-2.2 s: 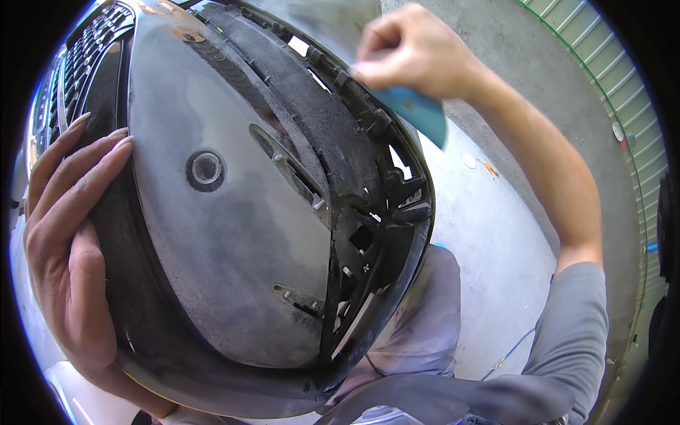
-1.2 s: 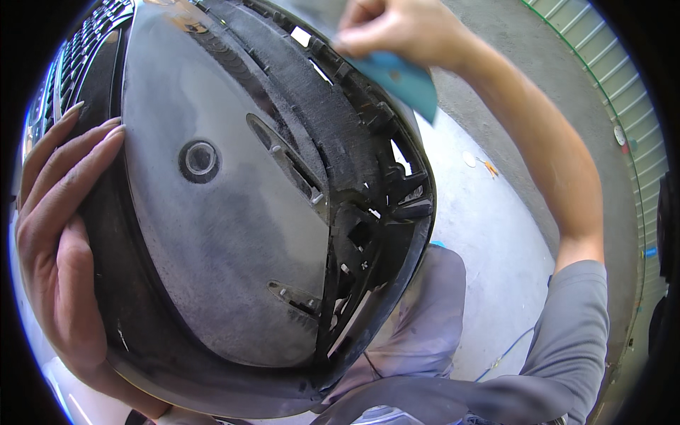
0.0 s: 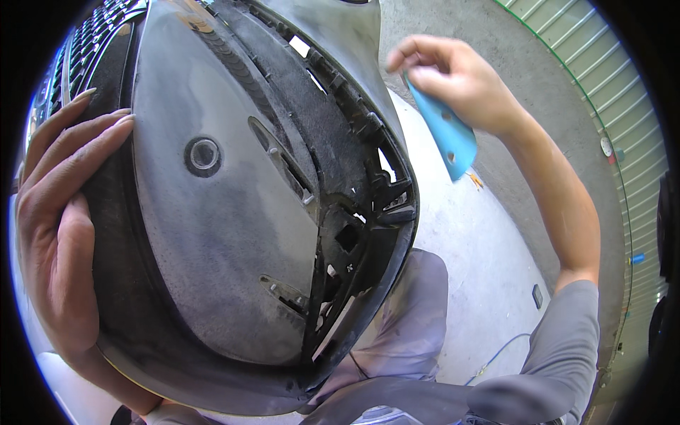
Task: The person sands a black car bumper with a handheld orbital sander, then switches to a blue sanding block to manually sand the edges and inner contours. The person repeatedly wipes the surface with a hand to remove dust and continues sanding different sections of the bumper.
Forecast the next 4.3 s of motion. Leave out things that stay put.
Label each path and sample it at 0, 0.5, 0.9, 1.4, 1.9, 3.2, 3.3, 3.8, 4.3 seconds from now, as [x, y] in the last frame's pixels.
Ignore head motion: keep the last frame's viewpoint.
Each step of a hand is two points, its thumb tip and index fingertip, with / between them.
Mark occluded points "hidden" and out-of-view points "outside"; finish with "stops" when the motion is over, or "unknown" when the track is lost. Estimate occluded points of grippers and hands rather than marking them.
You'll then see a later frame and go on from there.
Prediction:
folded blue sanding disc: [444, 130] [437, 136] [485, 246] [473, 333] hidden [425, 322] [422, 323] [437, 313] [411, 268]
left hand: [100, 220]/[107, 135] [98, 224]/[106, 139] [94, 206]/[102, 125] [86, 139]/[113, 80] [63, 139]/[95, 94] [406, 346]/[402, 307] [416, 345]/[406, 303] [411, 359]/[408, 314] [348, 341]/[339, 303]
right hand: [400, 78]/[391, 74] [352, 82]/[375, 91] [467, 183]/[460, 201] [482, 293]/[476, 294] [413, 210]/[386, 172] [451, 336]/[416, 297] [443, 328]/[414, 294] [447, 280]/[431, 267] [404, 231]/[407, 231]

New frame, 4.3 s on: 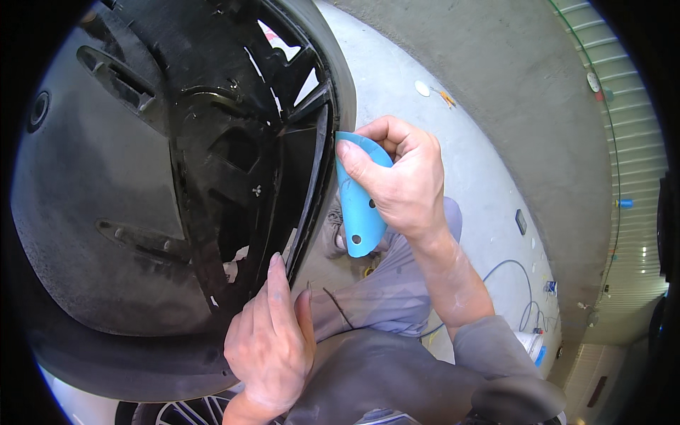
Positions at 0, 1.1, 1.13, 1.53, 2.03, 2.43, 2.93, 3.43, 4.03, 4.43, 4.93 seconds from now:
folded blue sanding disc: [360, 197] [363, 141] [366, 161] [375, 153] [362, 191] [352, 221] [342, 242] [347, 231] [376, 159] [370, 132] [375, 140]
left hand: [298, 298]/[272, 256] [273, 310]/[271, 266] [273, 309]/[272, 266] [277, 296]/[276, 264] [275, 299]/[272, 264] [269, 305]/[270, 266] [271, 304]/[271, 266] [270, 306]/[271, 271] [278, 302]/[273, 274] [277, 306]/[272, 278] [278, 312]/[274, 283]
right hand: [343, 149]/[350, 148] [339, 96]/[347, 94] [340, 101]/[348, 98] [340, 101]/[351, 100] [340, 120]/[350, 121] [332, 177]/[341, 177] [322, 180]/[339, 184] [332, 164]/[345, 164] [354, 123]/[355, 123] [332, 93]/[342, 89] [328, 77]/[337, 71]

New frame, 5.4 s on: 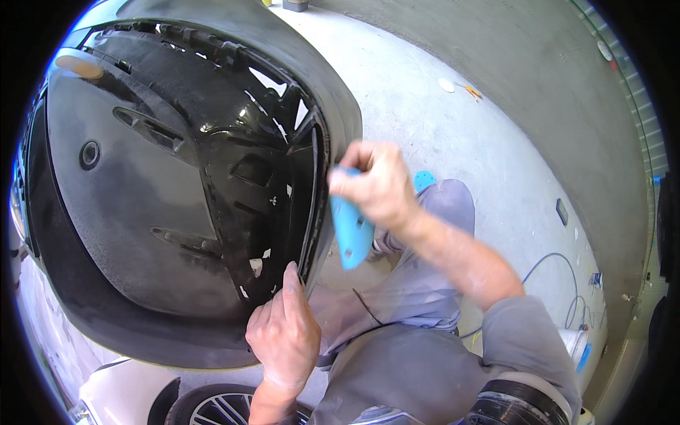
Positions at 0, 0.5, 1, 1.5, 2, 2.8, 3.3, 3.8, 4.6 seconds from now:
folded blue sanding disc: [351, 222] [414, 226] [408, 142] [384, 166] [382, 170] [401, 193] [391, 194] [391, 153] [639, 170]
left hand: [293, 290]/[289, 264] [300, 287]/[287, 257] [287, 156]/[269, 68] [292, 264]/[289, 196] [297, 197]/[283, 137] [330, 159]/[322, 96] [221, 34]/[181, 4] [201, 45]/[151, 14] [635, 197]/[600, 224]
right hand: [333, 191]/[342, 187] [411, 179]/[391, 182] [401, 112]/[377, 105] [373, 143]/[358, 142] [366, 150]/[350, 149] [386, 171]/[372, 168] [378, 171]/[365, 167] [377, 130]/[363, 124] unknown

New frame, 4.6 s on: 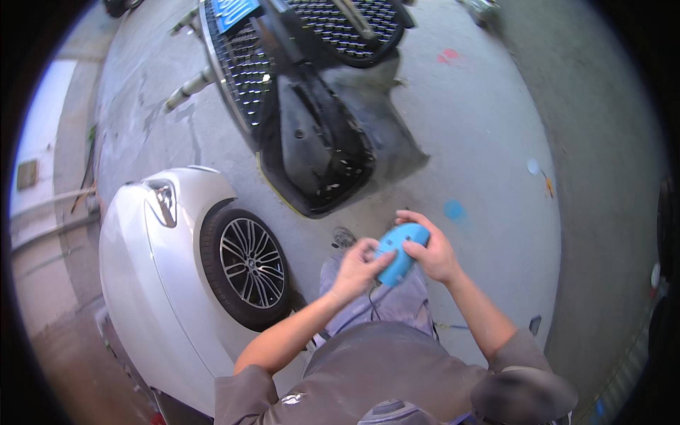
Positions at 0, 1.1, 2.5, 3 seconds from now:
folded blue sanding disc: [398, 253] [510, 246] stops
left hand: [390, 253]/[388, 253] [278, 254]/[277, 241] [383, 253]/[385, 251] [445, 294]/[446, 288]
right hand: [406, 245]/[401, 219] [482, 292]/[483, 289] [305, 328]/[305, 326] [353, 370]/[349, 366]

